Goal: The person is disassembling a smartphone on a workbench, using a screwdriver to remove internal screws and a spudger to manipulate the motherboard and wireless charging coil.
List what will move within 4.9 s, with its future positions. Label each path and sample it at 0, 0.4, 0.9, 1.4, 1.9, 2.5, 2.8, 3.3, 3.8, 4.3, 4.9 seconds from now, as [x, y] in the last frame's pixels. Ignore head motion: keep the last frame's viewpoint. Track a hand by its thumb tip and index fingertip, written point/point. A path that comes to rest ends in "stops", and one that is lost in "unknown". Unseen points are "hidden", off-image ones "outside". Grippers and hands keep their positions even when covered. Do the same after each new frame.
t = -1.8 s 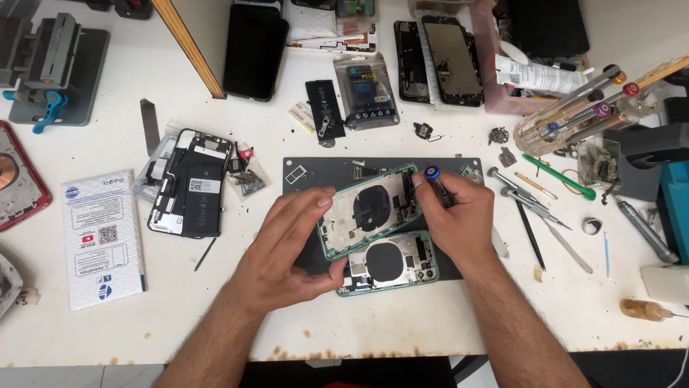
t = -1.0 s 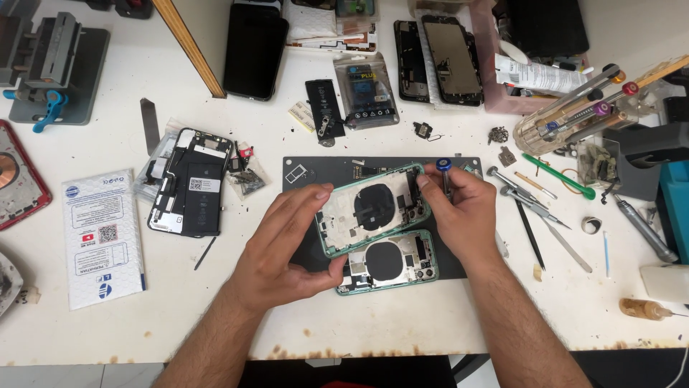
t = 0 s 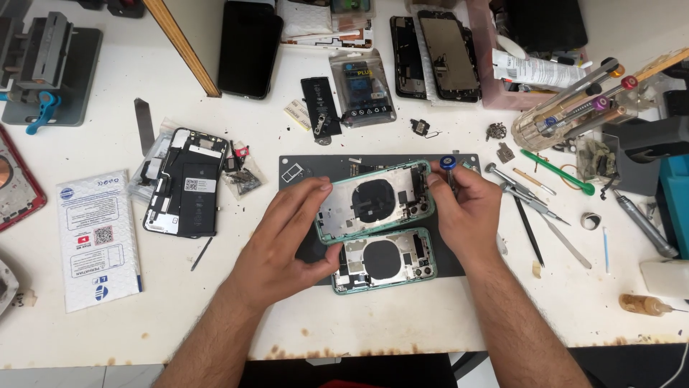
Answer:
green phone housing with exposed charging coil: [374, 202] [361, 197] [341, 196] [336, 203] [334, 210] [331, 207] [331, 204] [331, 205] [331, 205] [330, 206] [338, 208]
blue-capped screwdriver: [451, 178] [436, 182] [440, 186] [560, 170] [560, 170] [558, 180] stops
silver precision screwdriver: [532, 205] [532, 205] [532, 205] [532, 205] [532, 205] [532, 202] [567, 185] [569, 158] [581, 133] [543, 146] [418, 157]
left hand: [337, 240]/[331, 188] [326, 233]/[323, 174] [329, 235]/[303, 174] [323, 244]/[307, 183] [319, 246]/[305, 190] [312, 243]/[301, 183] [316, 240]/[302, 178] [316, 239]/[303, 179] [316, 239]/[303, 178] [316, 241]/[302, 183] [319, 241]/[308, 184]
right hand: [433, 175]/[427, 165] [418, 176]/[412, 169] [415, 174]/[407, 167] [554, 173]/[545, 155] [548, 185]/[541, 169] [522, 200]/[514, 186] [564, 178]/[556, 170] [533, 165]/[570, 132] [555, 140]/[558, 126] [524, 155]/[530, 144] [406, 168]/[450, 115]

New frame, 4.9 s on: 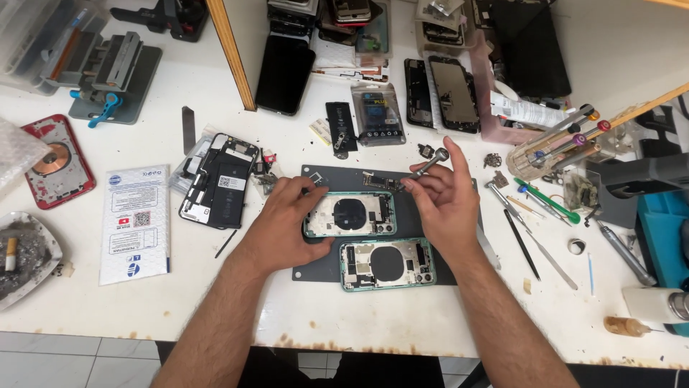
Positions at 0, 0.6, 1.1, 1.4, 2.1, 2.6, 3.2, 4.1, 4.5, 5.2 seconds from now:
silver precision screwdriver: [424, 168] [418, 174] [415, 174] [413, 174] [401, 176] [404, 176] [406, 175] [405, 175] [409, 175] [416, 173]
right hand: [411, 184]/[451, 140] [406, 187]/[434, 150] [404, 186]/[430, 150] [403, 187]/[428, 150] [398, 187]/[410, 155] [399, 188]/[417, 153] [401, 189]/[417, 151] [398, 191]/[421, 149] [403, 190]/[426, 149] [407, 188]/[437, 146]

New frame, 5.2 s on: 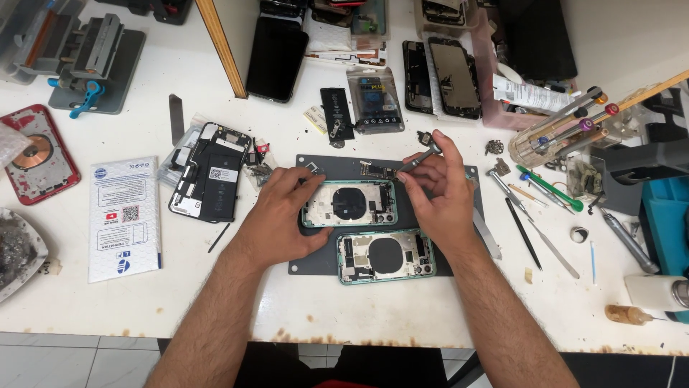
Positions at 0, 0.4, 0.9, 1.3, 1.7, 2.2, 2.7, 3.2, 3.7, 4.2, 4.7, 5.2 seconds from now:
silver precision screwdriver: [416, 162] [439, 158] [563, 226] [685, 263] outside [671, 246] [557, 184] [499, 170] [492, 172] stops
black tweezers: [523, 233] [523, 233] [523, 233] [523, 233] [540, 253] [485, 229] [366, 177] [364, 145] [382, 171] stops
left hand: [328, 231]/[322, 178] [329, 227]/[321, 177] [379, 228]/[377, 220] [497, 223]/[511, 227] [498, 228]/[501, 241] [458, 204]/[479, 178] [368, 182]/[373, 143] [367, 150]/[380, 151] [390, 182]/[395, 170] stops
right hand: [406, 177]/[438, 133] [421, 175]/[471, 128] [535, 233]/[626, 213] [647, 255]/outside [660, 259]/outside [628, 238]/outside [522, 189]/[612, 169] [470, 179]/[543, 148] [465, 183]/[535, 150] stops

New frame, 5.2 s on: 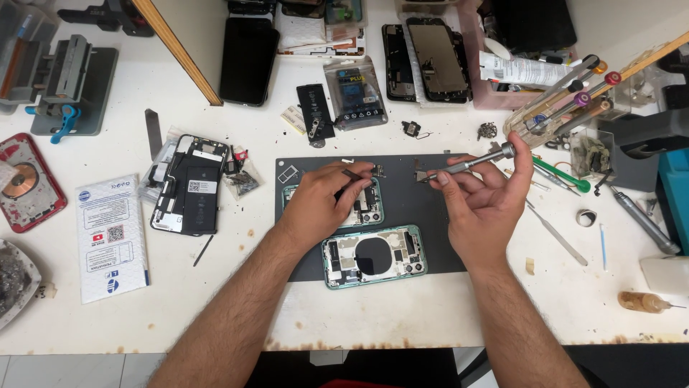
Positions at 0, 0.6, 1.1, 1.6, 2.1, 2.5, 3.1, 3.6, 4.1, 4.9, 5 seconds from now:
silver precision screwdriver: [473, 163] [486, 167] [500, 165] [498, 165] [493, 179] [498, 193] [496, 192] [484, 196] [461, 211] stops
black tweezers: [352, 175] [369, 201] [402, 244] [402, 248] [393, 238] stops
left hand: [367, 180]/[372, 166] [382, 204]/[393, 189] [409, 244]/[422, 233] [410, 245]/[422, 237] [408, 241]/[421, 230] [407, 238]/[421, 224] stops
right hand: [443, 177]/[516, 135] [452, 182]/[530, 144] [467, 175]/[550, 143] [468, 177]/[549, 142] [464, 191]/[539, 152] [469, 203]/[545, 168] [466, 205]/[542, 168] [458, 209]/[526, 168] [440, 226]/[496, 184] stops

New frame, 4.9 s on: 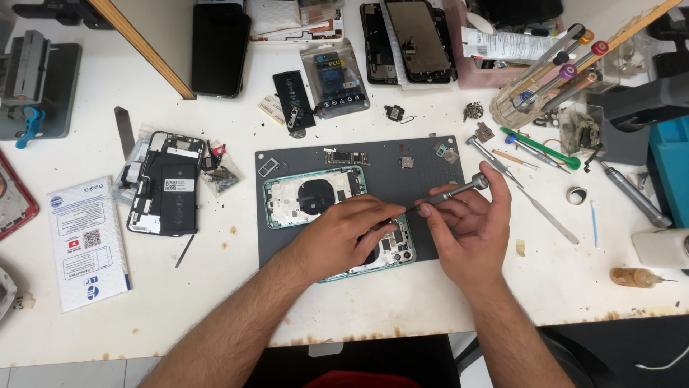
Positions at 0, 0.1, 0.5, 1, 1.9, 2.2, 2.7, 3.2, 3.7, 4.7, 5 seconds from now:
left hand: [393, 226]/[406, 209] [392, 227]/[406, 208] [391, 226]/[406, 208] [393, 226]/[408, 209] [391, 225]/[408, 204] [393, 227]/[409, 204] [392, 224]/[410, 199] [394, 223]/[412, 191] [395, 224]/[409, 194] stops

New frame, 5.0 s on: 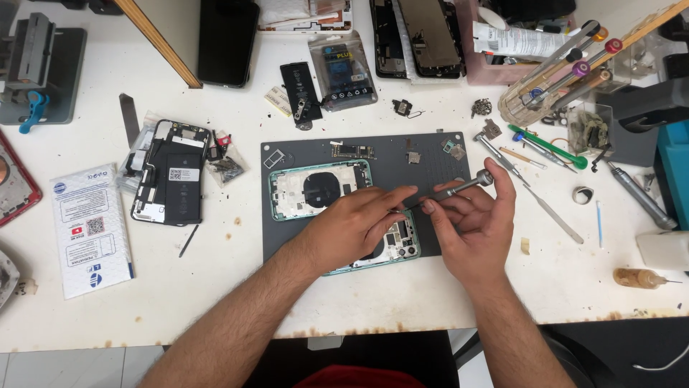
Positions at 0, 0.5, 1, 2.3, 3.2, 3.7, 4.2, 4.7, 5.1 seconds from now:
silver precision screwdriver: [454, 190] [451, 191] [446, 192] [490, 174] [479, 176] [479, 176] [454, 191] [433, 197] [432, 197]
right hand: [431, 206]/[488, 162] [429, 207]/[485, 162] [427, 210]/[478, 163] [468, 183]/[537, 149] [460, 191]/[519, 147] [460, 191]/[519, 147] [435, 206]/[502, 163] [425, 213]/[468, 171] [424, 213]/[465, 170]

